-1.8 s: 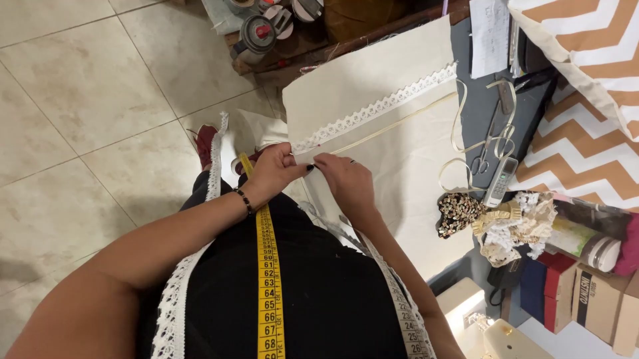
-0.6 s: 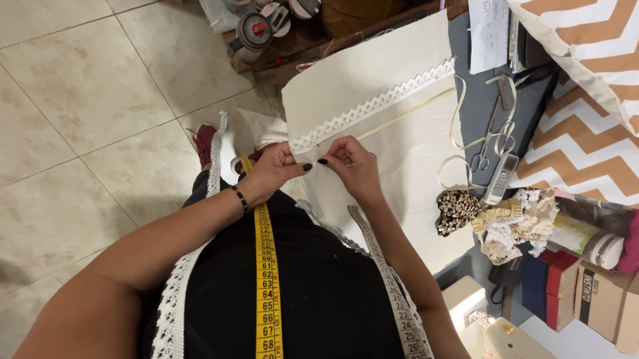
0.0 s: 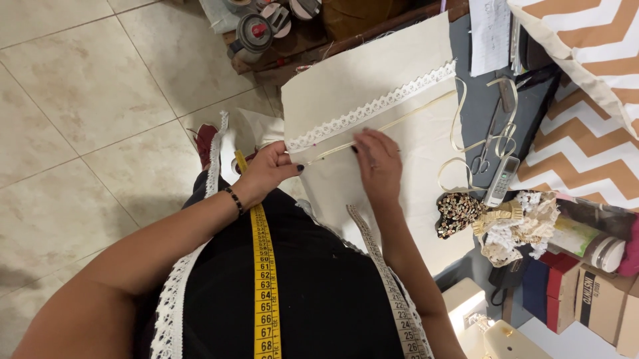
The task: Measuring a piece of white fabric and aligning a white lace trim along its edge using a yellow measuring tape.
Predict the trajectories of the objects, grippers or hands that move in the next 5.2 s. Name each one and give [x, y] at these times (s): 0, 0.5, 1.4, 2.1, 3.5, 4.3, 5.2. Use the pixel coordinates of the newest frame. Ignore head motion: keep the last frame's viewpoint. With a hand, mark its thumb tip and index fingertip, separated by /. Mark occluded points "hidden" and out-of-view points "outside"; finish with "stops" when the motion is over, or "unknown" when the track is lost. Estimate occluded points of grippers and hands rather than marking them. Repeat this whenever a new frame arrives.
white fabric piece: [384, 150] [381, 146] [379, 145] [378, 148] [440, 145] stops
white lace trim strip: [371, 108] [370, 106] [369, 104] [365, 104] [404, 91] stops
thin cream ribbon: [391, 124] [380, 129] [380, 127] [375, 130] [413, 116] [417, 110] [419, 108]
left hand: [307, 168]/[307, 150] [295, 163]/[293, 152] [287, 144]/[282, 141] [304, 162]/[293, 141] [390, 162]/[399, 142] [406, 147]/[427, 130] [403, 127]/[427, 117]
right hand: [357, 145]/[357, 134] [359, 149]/[385, 120] [366, 144]/[396, 116] [380, 139]/[404, 113] [453, 100]/[459, 96] stops

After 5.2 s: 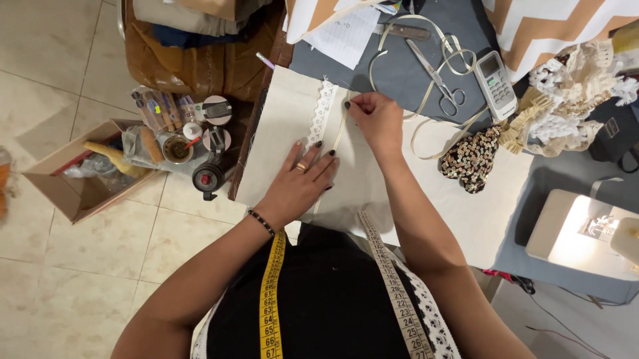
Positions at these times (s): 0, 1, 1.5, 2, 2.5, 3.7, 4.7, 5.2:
thin cream ribbon: [338, 135] [336, 133] [337, 132] [337, 128] [333, 153] stops
left hand: [329, 182]/[337, 162] [328, 176]/[334, 157] [326, 173]/[335, 156] [330, 164]/[336, 140] [279, 306]/[308, 277] [315, 223]/[321, 208] [340, 214]/[346, 202] [341, 97]/[350, 92]
right hand: [351, 106]/[354, 103] [349, 99]/[357, 95] [348, 97]/[358, 93] [351, 91]/[360, 90] [347, 262]/[335, 260] [528, 175]/[522, 164] [488, 169]/[490, 167] [500, 186]/[498, 184]

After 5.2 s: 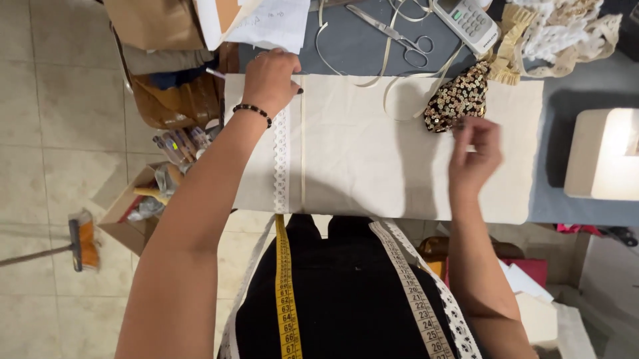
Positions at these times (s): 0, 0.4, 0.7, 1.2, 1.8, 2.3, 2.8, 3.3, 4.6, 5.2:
white fabric piece: [379, 148] [379, 148] [388, 147] [385, 149] [387, 150] [386, 151] [386, 151] [384, 150] [351, 146] [351, 146]
thin cream ribbon: [303, 145] [304, 144] [305, 144] [304, 145] [304, 145] [304, 145] [305, 146] [301, 142] [298, 127] [295, 159]
blue-headed sewing pin: hidden [332, 123] [320, 110] [314, 95] [312, 98] [310, 100] [306, 98] stops
left hand: [290, 84]/[295, 77] [304, 91]/[295, 70] [301, 90]/[297, 75] [301, 85]/[298, 82] [297, 82]/[294, 84] [300, 84]/[290, 82] [302, 85]/[299, 84] [297, 79]/[306, 75] [285, 193]/[300, 164] [294, 235]/[293, 214]
right hand: [465, 124]/[462, 123] [334, 128]/[332, 125] [323, 101]/[323, 103] [317, 88]/[321, 92] [317, 93]/[320, 94] [318, 95]/[320, 95] [313, 97]/[310, 93] [312, 98]/[312, 94] [296, 76]/[298, 64] [290, 78]/[288, 79]

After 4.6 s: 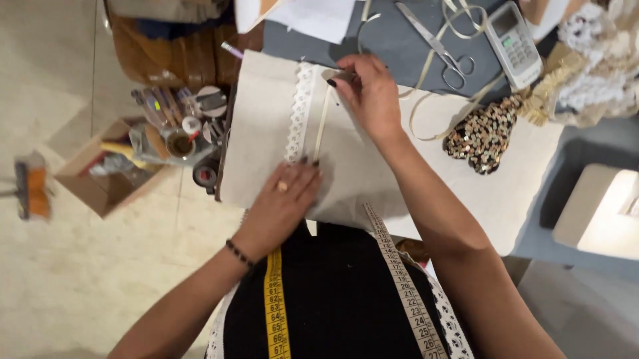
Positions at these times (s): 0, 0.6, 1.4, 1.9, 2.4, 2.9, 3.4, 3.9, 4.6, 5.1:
white fabric piece: [374, 155] [374, 155] [366, 130] [365, 126] [360, 139] [356, 129] [348, 130] [354, 127] [355, 124] [358, 115]
white lace trim strip: [297, 130] [297, 130] [306, 148] [309, 135] [301, 159] [297, 141] [296, 131] [294, 132] [290, 131] [289, 129]
thin cream ribbon: [321, 130] [311, 164] [311, 164] [311, 164] [311, 164] [311, 164] [311, 164] [312, 148] stops
left hand: [300, 204]/[323, 178] [299, 246]/[304, 227] [256, 222]/[253, 213] [265, 215]/[261, 199] [255, 242]/[245, 238] [238, 238]/[235, 242] [243, 223]/[245, 219] [278, 234]/[271, 238] [286, 238]/[277, 232] [287, 239]/[278, 231]
right hand: [336, 79]/[341, 66] [331, 82]/[329, 82] [283, 94]/[274, 71] [297, 76]/[295, 71] [296, 83]/[297, 78] [301, 52]/[305, 46] [299, 56]/[292, 46] [321, 149]/[321, 104] [320, 186]/[312, 141] [322, 212]/[305, 192]

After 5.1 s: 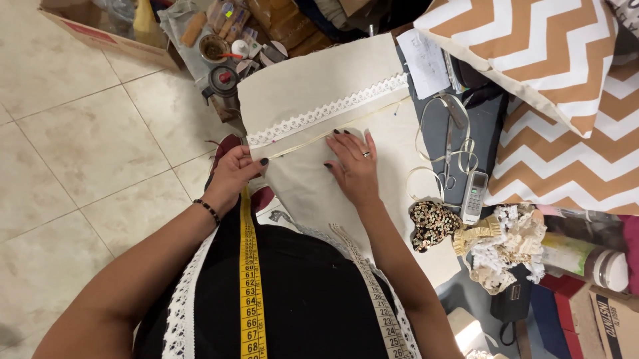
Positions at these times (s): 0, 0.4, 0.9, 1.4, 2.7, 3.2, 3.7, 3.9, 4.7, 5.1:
thin cream ribbon: [329, 134] [331, 133] [346, 126] stops
yellow measuring tape: [249, 249] [249, 249] [247, 261] [274, 236] [304, 221] [303, 222] [310, 225] stops
left hand: [269, 160]/[263, 151] [269, 159]/[262, 151] [233, 230]/[236, 243] [201, 233]/[189, 245] [335, 154]/[342, 148] [306, 129]/[315, 117] [307, 151]/[321, 136] stops
right hand: [322, 163]/[327, 139] [324, 161]/[328, 139] [255, 237]/[231, 229] [328, 224]/[314, 235] [345, 175]/[341, 164] [341, 150]/[340, 145] stops

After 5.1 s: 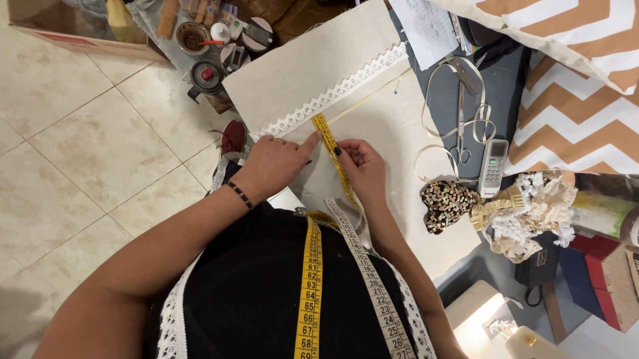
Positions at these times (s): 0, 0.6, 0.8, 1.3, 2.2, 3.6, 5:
yellow measuring tape: [319, 216] [320, 216] [320, 216] [320, 215] [319, 207] [334, 183] [335, 181]
right hand: [336, 149]/[338, 144] [337, 148]/[338, 143] [338, 149]/[339, 143] [339, 149]/[339, 143] [388, 115]/[389, 109] [425, 92]/[424, 87] [415, 94]/[416, 88]

